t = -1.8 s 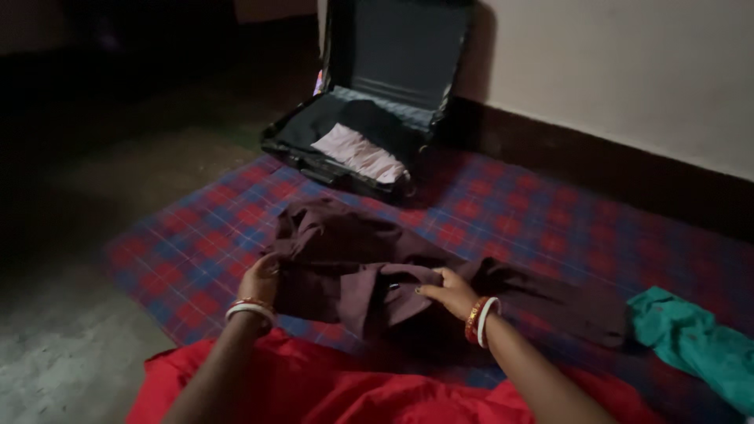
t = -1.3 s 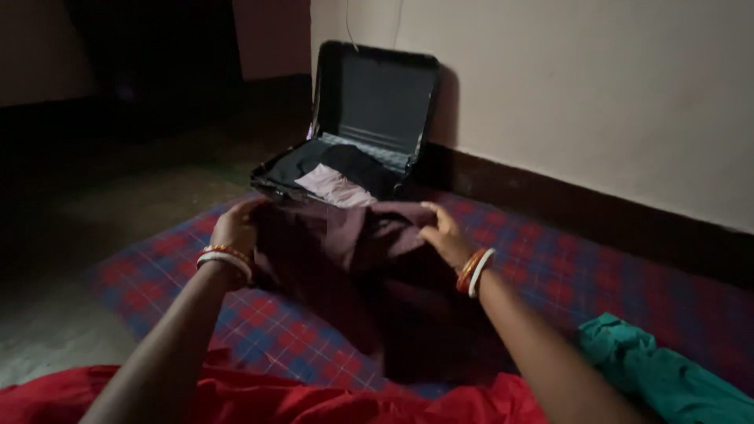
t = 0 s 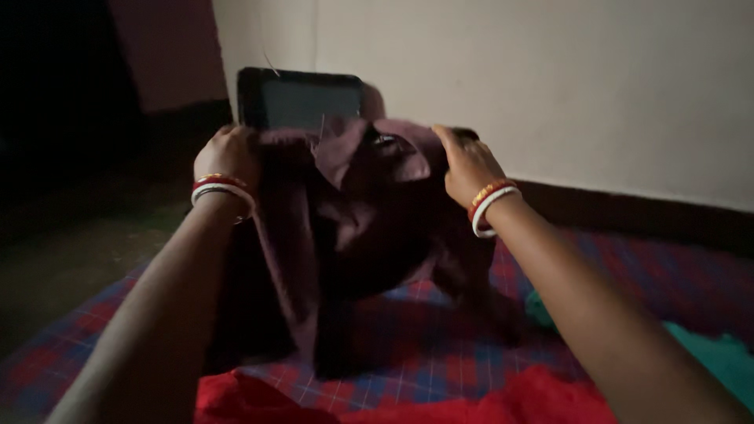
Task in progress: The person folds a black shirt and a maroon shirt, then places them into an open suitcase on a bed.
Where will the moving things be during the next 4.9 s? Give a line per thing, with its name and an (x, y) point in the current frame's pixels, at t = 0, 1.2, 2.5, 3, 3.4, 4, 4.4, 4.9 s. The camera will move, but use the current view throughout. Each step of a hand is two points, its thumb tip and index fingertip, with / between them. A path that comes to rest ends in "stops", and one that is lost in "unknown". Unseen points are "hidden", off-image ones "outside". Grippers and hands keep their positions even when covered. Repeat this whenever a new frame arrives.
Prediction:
maroon collared shirt: (348, 236) (366, 260) (373, 215) (369, 253) (371, 264) (357, 265) stops
left hand: (250, 145)/(250, 138) (265, 196)/(264, 164) (211, 66)/(213, 58) (302, 130)/(306, 123) (353, 158)/(356, 154) (333, 147)/(331, 137) (335, 189)/(317, 147) (336, 225)/(326, 181)
right hand: (458, 163)/(437, 123) (464, 175)/(447, 165) (539, 71)/(530, 60) (464, 102)/(461, 95) (417, 111)/(404, 101) (378, 167)/(358, 155) (368, 158)/(343, 147) (384, 135)/(369, 127)

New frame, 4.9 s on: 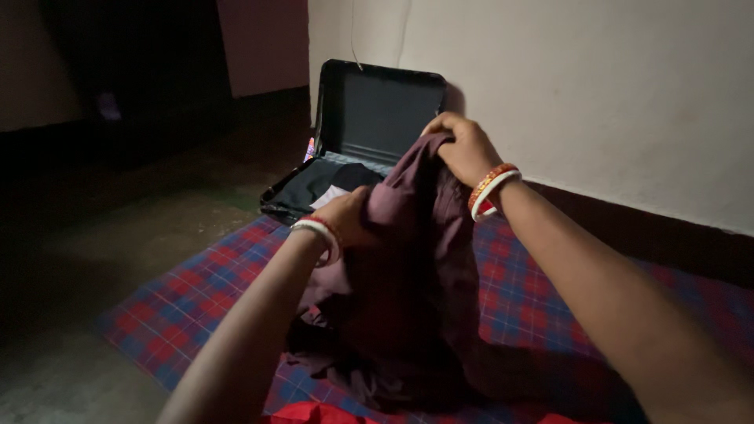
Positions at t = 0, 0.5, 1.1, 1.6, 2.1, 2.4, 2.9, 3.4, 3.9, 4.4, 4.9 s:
maroon collared shirt: (395, 289) (408, 279) (390, 285) (413, 231) (361, 218) (293, 198) (230, 240) (276, 321) (309, 340) (325, 341) (350, 350)
left hand: (380, 238)/(375, 190) (374, 271)/(330, 214) (317, 185)/(305, 176) (261, 67)/(249, 58) (239, 49)/(225, 35) (225, 34)/(212, 14) (326, 142)/(320, 131) (398, 222)/(390, 218) (426, 274)/(428, 241) (384, 367)/(378, 334) (406, 392)/(394, 361)
right hand: (443, 147)/(427, 138) (478, 120)/(462, 107) (531, 187)/(527, 176) (574, 78)/(561, 63) (469, 91)/(468, 81) (365, 95)/(355, 102) (403, 253)/(413, 263) (458, 354)/(471, 363) (504, 350)/(509, 348) (483, 332)/(485, 333) (523, 363)/(539, 350)

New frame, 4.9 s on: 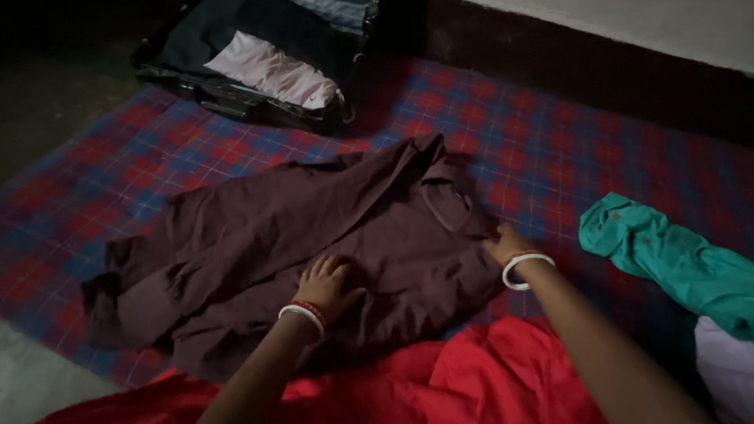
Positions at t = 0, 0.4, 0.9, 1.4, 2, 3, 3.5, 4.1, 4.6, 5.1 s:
maroon collared shirt: (300, 253) (311, 250) (297, 239) (301, 242) (302, 237) (308, 238) (306, 243) (307, 239) (305, 240) (305, 249)
left hand: (365, 293)/(350, 262) (351, 359)/(346, 317) (348, 215)/(358, 210) (372, 194)/(379, 200) (349, 228)/(347, 224) (250, 304)/(241, 273) (220, 281)/(221, 275) (196, 288)/(209, 279) (228, 292)/(235, 279) (249, 308)/(246, 307)
right hand: (484, 241)/(501, 226) (402, 274)/(399, 259) (397, 264)/(414, 241) (383, 273)/(384, 263) (405, 254)/(416, 263) (515, 153)/(502, 150) (460, 268)/(440, 261) (461, 283)/(435, 256) (472, 278)/(468, 242) (490, 289)/(490, 274)

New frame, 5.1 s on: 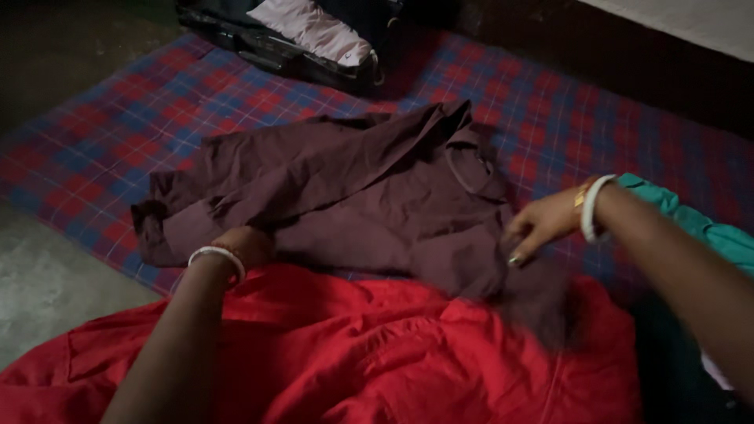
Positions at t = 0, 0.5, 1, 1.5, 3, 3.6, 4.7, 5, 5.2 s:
maroon collared shirt: (336, 200) (346, 199) (336, 198) (328, 204) (317, 208) (312, 193) (346, 200) (347, 195) (341, 191)
left hand: (270, 253)/(266, 252) (301, 258)/(300, 234) (289, 230)/(284, 217) (260, 173)/(254, 169) (201, 140)/(175, 133) (361, 185)/(350, 160) (349, 198)/(338, 177) stops
right hand: (519, 255)/(517, 244) (443, 283)/(442, 278) (418, 248)/(421, 244) (371, 236)/(375, 190) (353, 192)/(364, 170) (366, 193)/(371, 169) (460, 184)/(465, 158) (493, 168)/(508, 143) (518, 166)/(541, 147)

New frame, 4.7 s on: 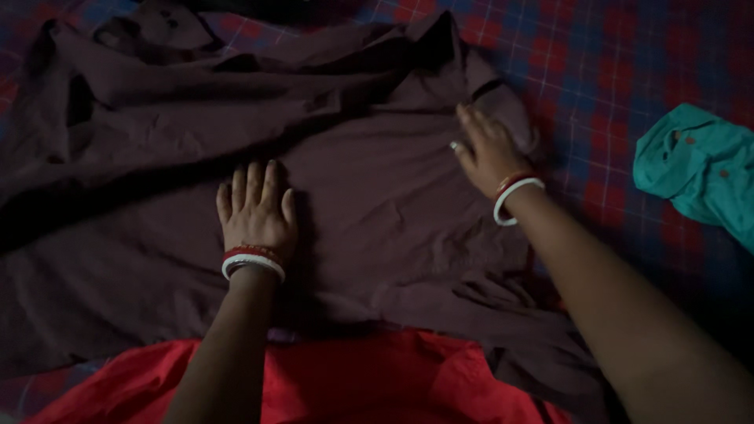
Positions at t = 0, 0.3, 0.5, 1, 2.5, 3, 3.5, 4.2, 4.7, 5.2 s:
maroon collared shirt: (289, 188) (287, 183) (277, 179) (277, 179) (276, 177) (274, 180) (277, 181) (271, 176) (280, 170) (277, 178)
left hand: (289, 191)/(268, 159) (288, 189)/(266, 158) (286, 187)/(264, 154) (287, 221)/(265, 180) (60, 282)/outside (45, 304)/(14, 311) (33, 309)/outside (5, 289)/outside outside (185, 241)/(158, 201)
right hand: (452, 143)/(457, 100) (500, 113)/(522, 68) (537, 105)/(573, 69) (365, 241)/(359, 188) (188, 322)/(167, 268) (191, 319)/(184, 293) (207, 365)/(174, 354) (180, 311)/(186, 303) (298, 210)/(307, 170) (231, 254)/(229, 208)

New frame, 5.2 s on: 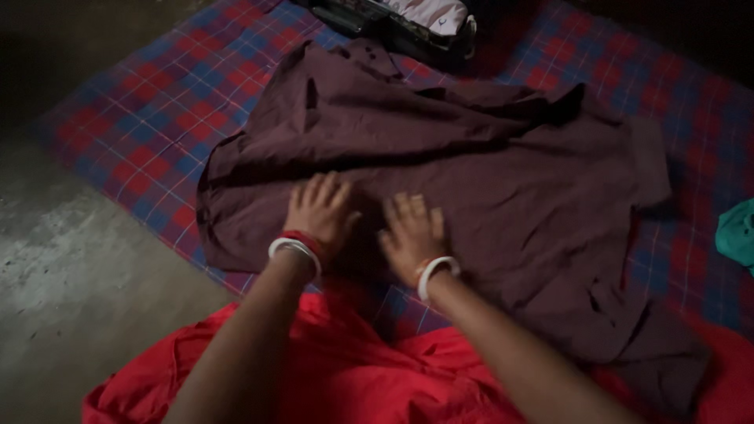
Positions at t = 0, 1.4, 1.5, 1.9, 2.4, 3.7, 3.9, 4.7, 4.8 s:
left hand: (356, 215)/(346, 180) (457, 228)/(442, 188) (458, 228)/(444, 188) (452, 231)/(440, 193) (447, 221)/(434, 187) (424, 223)/(414, 189) (431, 225)/(418, 190) (456, 224)/(438, 191) (456, 226)/(440, 193)
right hand: (383, 235)/(391, 199) (486, 214)/(499, 186) (484, 215)/(495, 187) (549, 234)/(551, 200) (537, 235)/(541, 196) (568, 213)/(576, 188) (565, 212)/(572, 186) (559, 233)/(559, 201) (583, 224)/(584, 194)

